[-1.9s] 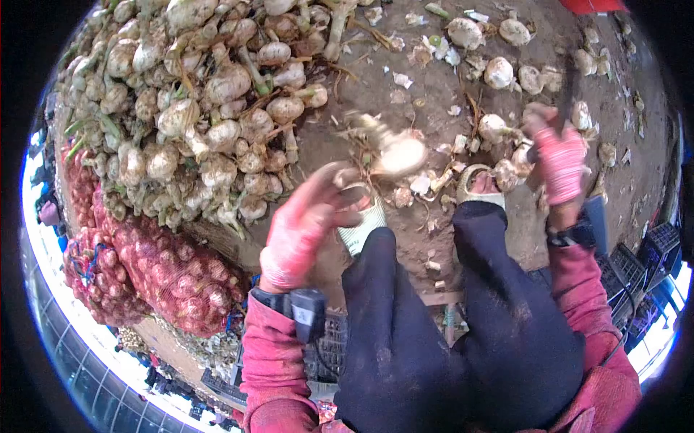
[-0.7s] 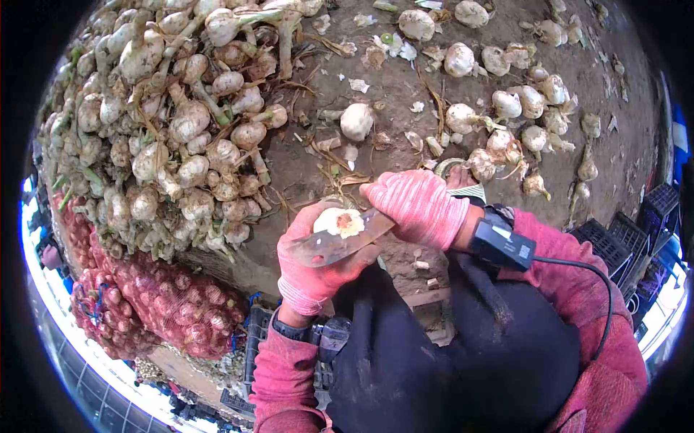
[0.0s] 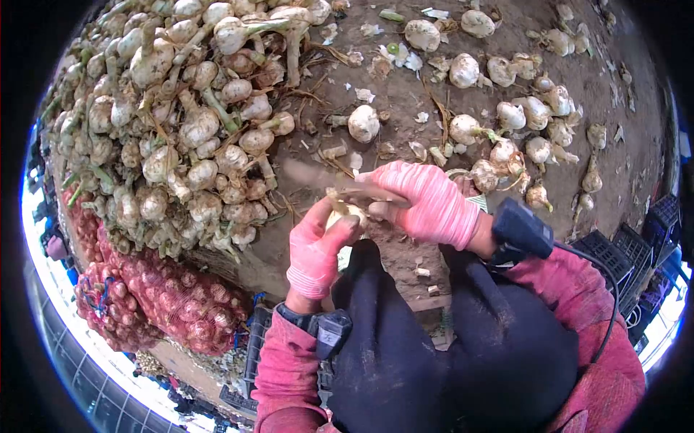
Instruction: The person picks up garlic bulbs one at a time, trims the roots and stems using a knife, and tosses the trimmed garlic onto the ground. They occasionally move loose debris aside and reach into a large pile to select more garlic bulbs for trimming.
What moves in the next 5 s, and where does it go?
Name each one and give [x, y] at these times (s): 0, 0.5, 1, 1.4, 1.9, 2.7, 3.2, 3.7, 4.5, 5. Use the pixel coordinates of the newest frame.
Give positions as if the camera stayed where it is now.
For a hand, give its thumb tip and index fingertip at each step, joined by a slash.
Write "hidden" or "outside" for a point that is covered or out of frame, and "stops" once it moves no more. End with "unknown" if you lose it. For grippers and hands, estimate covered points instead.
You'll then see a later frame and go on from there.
knife: [342, 186] [485, 115] [555, 171] [591, 245] [611, 353] [549, 393] [514, 415] outside hidden [560, 57]
garlic bulb: [345, 220] [344, 173] hidden hidden hidden hidden hidden hidden hidden hidden
garlic bulb: hidden hidden hidden hidden hidden hidden hidden hidden [139, 264] [157, 174]
left hand: [349, 224]/[346, 201] [355, 180]/[334, 145] [375, 146]/[371, 99] [347, 210]/[337, 167] unknown
right hand: [375, 210]/[361, 183] [457, 154]/[459, 144] [521, 188]/[518, 180] [565, 264]/[564, 254] [584, 360]/[589, 349] [535, 399]/[552, 394] [496, 421]/[499, 420] outside [643, 360]/[662, 315] [528, 127]/[519, 96]

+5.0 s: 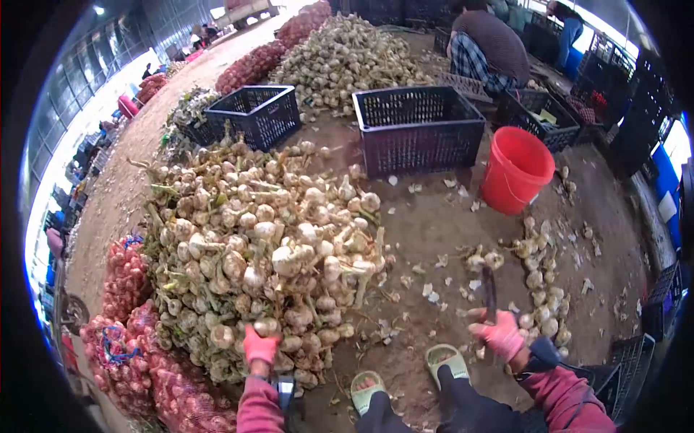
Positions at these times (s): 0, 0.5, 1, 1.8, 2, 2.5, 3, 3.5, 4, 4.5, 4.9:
knife: [489, 294] [368, 356] [383, 369] [379, 358] [401, 343] [442, 313] [388, 346] [381, 381] [395, 380] [407, 326] [437, 302]
garlic bulb: [266, 327] [368, 353] [362, 371] [358, 364] [355, 368] [508, 307] stops
garlic bulb: hidden hidden hidden hidden hidden [306, 327] [378, 335] [399, 356] [407, 363] [400, 349] [374, 349]
left hand: [280, 336]/[259, 327] [383, 356]/[368, 325] [398, 371]/[386, 347] [388, 353]/[382, 344] [385, 351]/[377, 348] [295, 349]/[297, 328] [374, 353]/[364, 341] [401, 377]/[389, 352] [410, 388]/[404, 368] [397, 367]/[378, 338] [383, 358]/[379, 346]
right hand: [473, 329]/[472, 317] [402, 354]/[399, 344] [410, 355]/[407, 346] [412, 356]/[399, 338] [426, 341]/[423, 333] [434, 334]/[434, 332] [400, 354]/[394, 339] [414, 376]/[409, 363] [413, 368]/[406, 353] [403, 359]/[396, 353] [429, 333]/[425, 324]

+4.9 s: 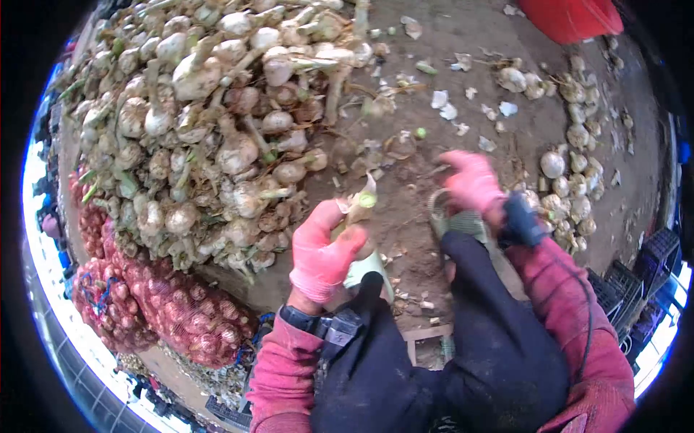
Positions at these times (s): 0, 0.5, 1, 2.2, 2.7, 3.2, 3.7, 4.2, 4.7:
knife: [478, 125] [545, 83] [332, 264] [511, 111] [486, 101] [336, 271] [420, 139] [348, 241] [396, 151]
garlic bulb: [347, 220] [506, 180] stops
garlic bulb: hidden [256, 192] [344, 229] [381, 220] [418, 161] stops
garlic bulb: hidden hidden hidden hidden [239, 232] [342, 236] [335, 242] [345, 218] [360, 218]
left hand: [369, 227]/[362, 200] [267, 191]/[245, 214] [370, 259]/[339, 206] [359, 234]/[336, 190] [256, 233]/[226, 236] [326, 257]/[330, 218] [368, 262]/[342, 218] [382, 244]/[337, 204] [366, 235]/[329, 190]
right hand: [445, 175]/[439, 158] [500, 120]/[499, 110] [393, 245]/[378, 225] [487, 142]/[488, 134] [449, 148]/[449, 134] [395, 265]/[381, 242] [410, 194]/[410, 186] [401, 224]/[389, 204] [380, 229]/[371, 209]

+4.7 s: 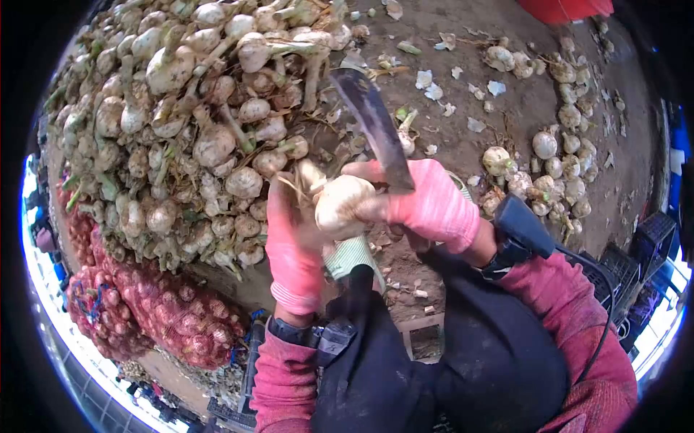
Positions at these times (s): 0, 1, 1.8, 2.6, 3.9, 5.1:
knife: [375, 128] [445, 81] [352, 259] [397, 125] [357, 191] [529, 117]
garlic bulb: [345, 206] [533, 124] stops
garlic bulb: [244, 182] [247, 181] [356, 221] [368, 207] [510, 106] [510, 106]
garlic bulb: hidden hidden hidden hidden [367, 174] [415, 197]
left hand: [346, 221]/[305, 174] [266, 189]/[227, 176] [387, 251]/[351, 193] [382, 241]/[346, 167] [369, 198]/[350, 154] [377, 216]/[359, 166]
right hand: [361, 213]/[351, 193] [415, 126]/[416, 114] [409, 242]/[397, 215] [391, 211]/[377, 186] [398, 198]/[394, 181] [495, 139]/[496, 131]

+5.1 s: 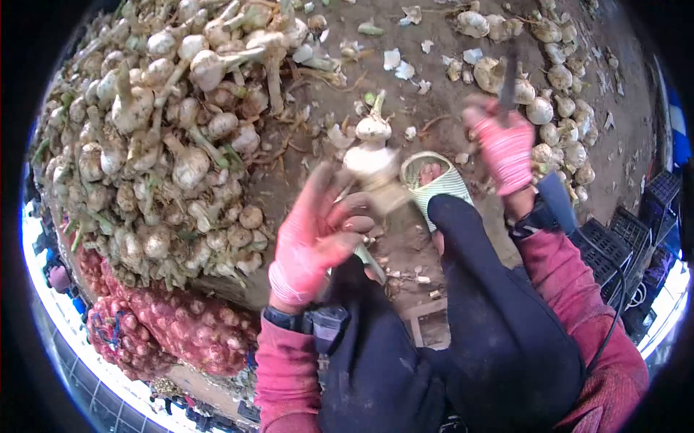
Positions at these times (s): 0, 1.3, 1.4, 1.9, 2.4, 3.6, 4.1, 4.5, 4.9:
knife: [509, 84] [452, 225] [402, 241] [272, 273] [271, 295] [448, 67] [362, 99] [281, 294] [278, 275]
garlic bulb: hidden hidden hidden [289, 244] [287, 250] [320, 223] [372, 210] [422, 197] [422, 197]
garlic bulb: hidden hidden hidden hidden [231, 241] [231, 241] [237, 237] [281, 260] [307, 280]
left hand: [344, 220]/[322, 168] [277, 346]/[249, 329] [290, 308]/[262, 295] [290, 289]/[265, 249] [302, 278]/[268, 241] [291, 258]/[275, 223] [251, 250]/[225, 235] [301, 286]/[269, 243] [322, 320]/[297, 275]
right hand: [473, 114]/[474, 104] [448, 268]/[447, 221] [423, 285]/[406, 254] [317, 266]/[299, 244] [326, 282]/[292, 245] [414, 114]/[416, 104] [342, 164]/[340, 146] [328, 270]/[313, 253] [353, 171]/[353, 160]

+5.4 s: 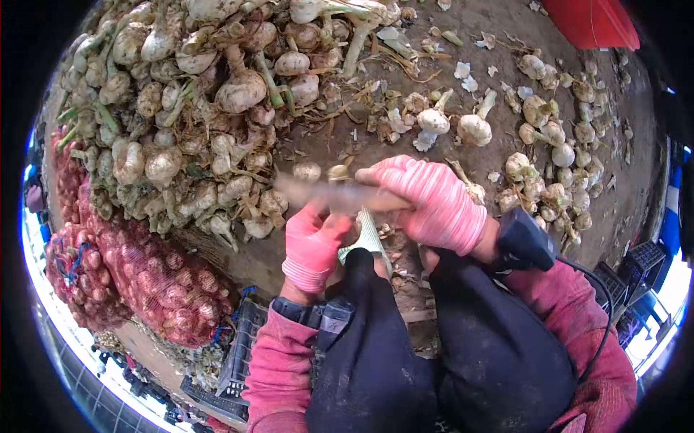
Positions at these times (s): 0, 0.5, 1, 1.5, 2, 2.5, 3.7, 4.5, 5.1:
knife: [342, 196] [596, 89] [332, 237] [416, 137] [327, 210] [569, 74] [421, 130] [514, 84] [398, 169]
garlic bulb: [338, 211] [463, 159] [463, 159] [463, 159] [463, 159] [463, 159] [463, 159] [463, 159] hidden
garlic bulb: [307, 172] [307, 172] [333, 208] [334, 242] [326, 216] [487, 156] hidden hidden hidden
garlic bulb: [273, 201] [273, 201] [273, 201] [273, 201] [273, 201] [273, 201] [335, 241] [366, 200] hidden
garlic bulb: [258, 225] [258, 225] [258, 225] [258, 225] [258, 225] [258, 225] [258, 225] [258, 225] [275, 222]
left hand: [349, 212]/[352, 200] [322, 179]/[288, 162] [369, 232]/[344, 186] [380, 271]/[353, 220] [337, 217]/[337, 201] [290, 210]/[257, 202] [377, 282]/[354, 213] [364, 218]/[346, 168] [285, 237]/[260, 214]
right hand: [377, 211]/[360, 185] [547, 95]/[544, 90] [392, 226]/[376, 201] [403, 177]/[404, 175] [374, 214]/[354, 183] [524, 99]/[522, 90] [410, 168]/[407, 161] [483, 119]/[483, 108] [386, 176]/[382, 155]

